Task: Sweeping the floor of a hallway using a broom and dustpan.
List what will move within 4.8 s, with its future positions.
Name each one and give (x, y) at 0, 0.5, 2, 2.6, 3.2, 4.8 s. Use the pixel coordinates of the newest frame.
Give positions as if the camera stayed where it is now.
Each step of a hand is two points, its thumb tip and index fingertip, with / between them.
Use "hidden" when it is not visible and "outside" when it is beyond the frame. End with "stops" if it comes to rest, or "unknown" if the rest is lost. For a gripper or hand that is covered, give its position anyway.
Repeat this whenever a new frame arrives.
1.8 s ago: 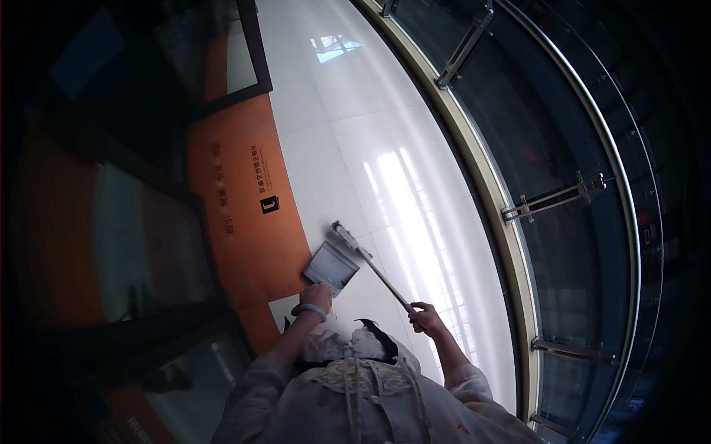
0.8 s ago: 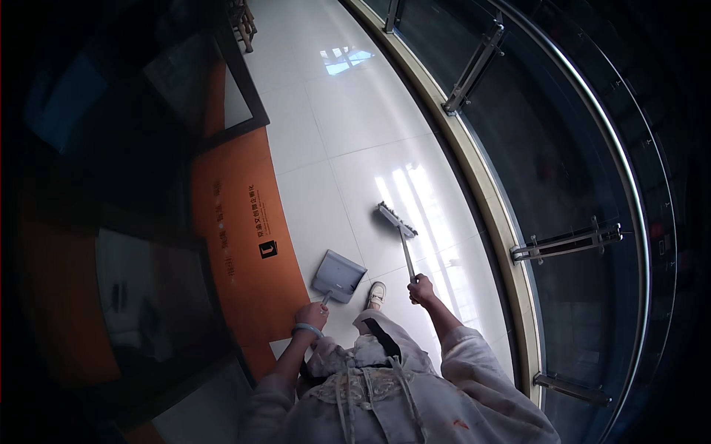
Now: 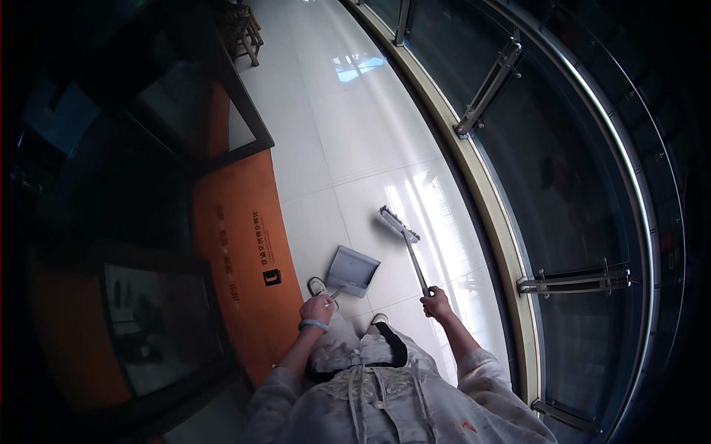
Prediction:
gray long-handled broom: (408, 244) (330, 232) (316, 127) (293, 125) (297, 125) (301, 44)
gray long-handled dustpan: (350, 273) (287, 243) (277, 167) (269, 147) (267, 131) (280, 55)
left hand: (329, 302)/(327, 301) (285, 269)/(284, 266) (268, 190)/(266, 194) (267, 156)/(268, 159) (277, 136)/(276, 139) (279, 61)/(278, 62)
right hand: (422, 300)/(426, 291) (352, 278)/(355, 274) (341, 158)/(343, 155) (338, 128)/(335, 126) (343, 111)/(338, 111) (325, 49)/(324, 50)

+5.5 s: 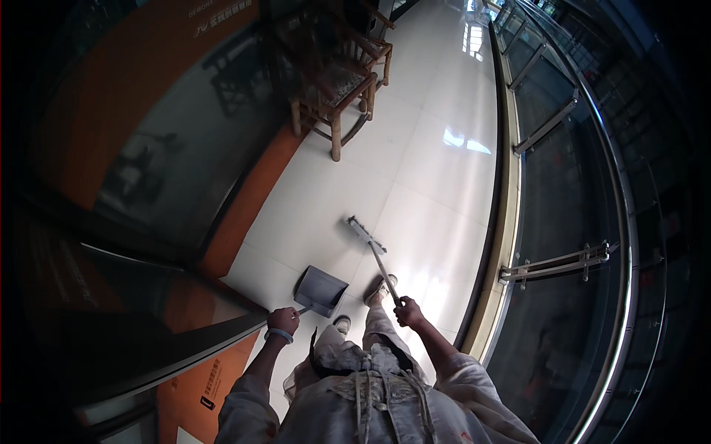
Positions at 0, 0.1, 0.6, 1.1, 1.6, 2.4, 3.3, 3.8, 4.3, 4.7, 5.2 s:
gray long-handled broom: (377, 255) (381, 240) (365, 242) (429, 176) (432, 153) (419, 109) (434, 96) (448, 105) (471, 87) (459, 90) (463, 81)
gray long-handled dustpan: (319, 292) (323, 281) (342, 252) (375, 169) (392, 125) (405, 106) (420, 93) (418, 89) (440, 80) (449, 79) (453, 75)
left hand: (297, 315)/(295, 315) (302, 310)/(301, 308) (319, 269)/(315, 269) (348, 193)/(344, 194) (376, 139)/(372, 140) (403, 118)/(401, 118) (421, 104)/(418, 104) (420, 97)/(416, 99) (440, 87)/(437, 89) (450, 85)/(448, 86) (455, 80)/(453, 82)
right hand: (394, 310)/(396, 304) (389, 296)/(392, 291) (410, 274)/(409, 269) (438, 220)/(442, 218) (451, 182)/(451, 185) (452, 127)/(449, 127) (471, 116)/(468, 116) (461, 119)/(461, 123) (480, 107)/(481, 107) (487, 108)/(484, 108) (481, 100)/(480, 100)

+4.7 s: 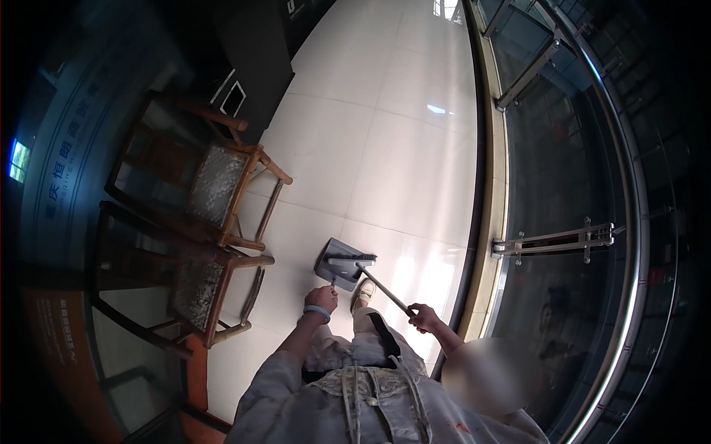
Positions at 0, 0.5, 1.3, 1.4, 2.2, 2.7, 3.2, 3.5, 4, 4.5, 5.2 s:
gray long-handled broom: (366, 271) (382, 228) (333, 155) (319, 145) (280, 117) (291, 113) (315, 125) (314, 110) (318, 136) (363, 96) (355, 68)
gray long-handled dustpan: (339, 266) (348, 248) (290, 177) (285, 172) (293, 141) (294, 144) (295, 139) (298, 140) (298, 150) (311, 135) (313, 93)
left hand: (335, 295)/(332, 295) (346, 278)/(342, 279) (294, 206)/(294, 207) (292, 201)/(291, 203) (317, 160)/(316, 162) (320, 161)/(319, 164) (315, 155)/(314, 158) (316, 164)/(314, 166) (311, 172)/(310, 172) (324, 161)/(322, 161) (308, 113)/(307, 115)
right hand: (411, 322)/(408, 310) (408, 291)/(408, 284) (376, 211)/(378, 201) (366, 193)/(367, 183) (332, 116)/(328, 116) (361, 92)/(352, 94) (367, 120)/(363, 121) (369, 102)/(367, 104) (370, 132)/(368, 133) (387, 118)/(387, 117) (385, 89)/(383, 87)

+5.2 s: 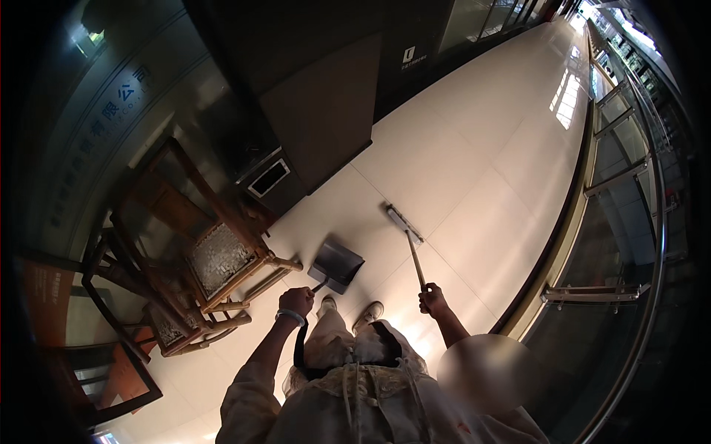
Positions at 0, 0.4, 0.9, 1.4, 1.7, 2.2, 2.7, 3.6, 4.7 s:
gray long-handled broom: (410, 241) (398, 203) (342, 203) (362, 153) (314, 197) (337, 190) (397, 141) (437, 97) (417, 95)
gray long-handled dustpan: (334, 266) (326, 210) (308, 198) (304, 190) (295, 194) (305, 191) (342, 166) (401, 117) (396, 97)
left hand: (313, 297)/(311, 296) (299, 240)/(299, 238) (290, 225)/(289, 223) (290, 217)/(290, 217) (292, 217)/(291, 217) (299, 213)/(298, 213) (321, 188)/(318, 190) (383, 128)/(379, 130) (398, 110)/(397, 111)
right hand: (420, 296)/(422, 286) (415, 258)/(419, 249) (363, 255)/(365, 250) (372, 197)/(372, 193) (357, 233)/(358, 229) (366, 230)/(367, 225) (431, 186)/(430, 184) (453, 128)/(454, 128) (458, 100)/(456, 101)

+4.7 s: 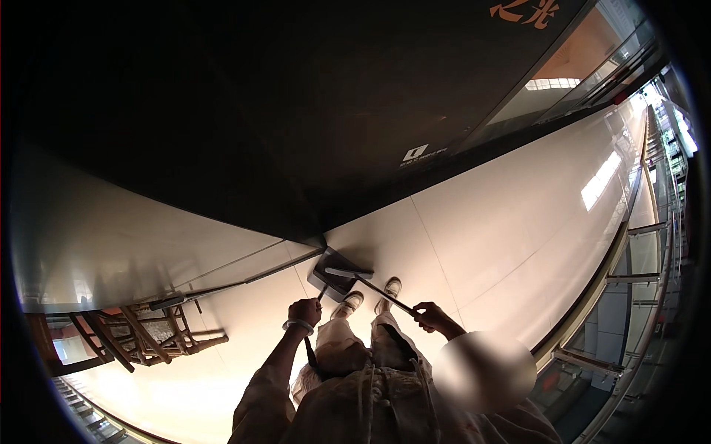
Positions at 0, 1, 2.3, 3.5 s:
gray long-handled broom: (366, 282) (416, 253) (433, 287) (479, 219)
gray long-handled dustpan: (332, 279) (346, 273) (383, 274) (435, 221)
left hand: (319, 309)/(319, 307) (328, 308)/(326, 307) (355, 279)/(353, 278) (410, 227)/(408, 223)
right hand: (414, 317)/(413, 314) (413, 312)/(416, 304) (414, 350)/(419, 344) (463, 272)/(465, 268)

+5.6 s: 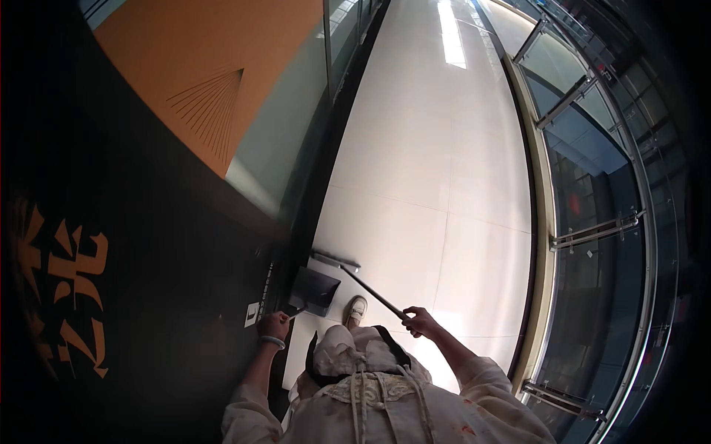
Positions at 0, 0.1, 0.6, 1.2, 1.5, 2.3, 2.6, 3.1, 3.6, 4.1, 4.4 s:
gray long-handled broom: (352, 275) (377, 248) (424, 204) (386, 204) (380, 191) (374, 129) (367, 129) (415, 92) (406, 85) (386, 61) (372, 67)
gray long-handled dustpan: (313, 292) (318, 277) (347, 228) (351, 210) (347, 202) (345, 149) (348, 139) (359, 99) (363, 72) (359, 65) (358, 67)
left hand: (289, 318)/(288, 318) (291, 306)/(289, 306) (322, 259)/(320, 259) (326, 236)/(324, 236) (334, 230)/(333, 230) (328, 167)/(326, 168) (328, 152)/(327, 153) (337, 112)/(334, 115) (350, 82)/(347, 84) (357, 76)/(352, 76) (358, 73)/(356, 74)
right hand: (403, 324)/(402, 315) (408, 308)/(411, 299) (433, 252)/(436, 249) (430, 245)/(429, 241) (411, 232)/(410, 222) (395, 162)/(397, 160) (409, 142)/(407, 144) (437, 122)/(438, 121) (424, 101)/(425, 102) (406, 78)/(406, 78) (407, 70)/(404, 74)

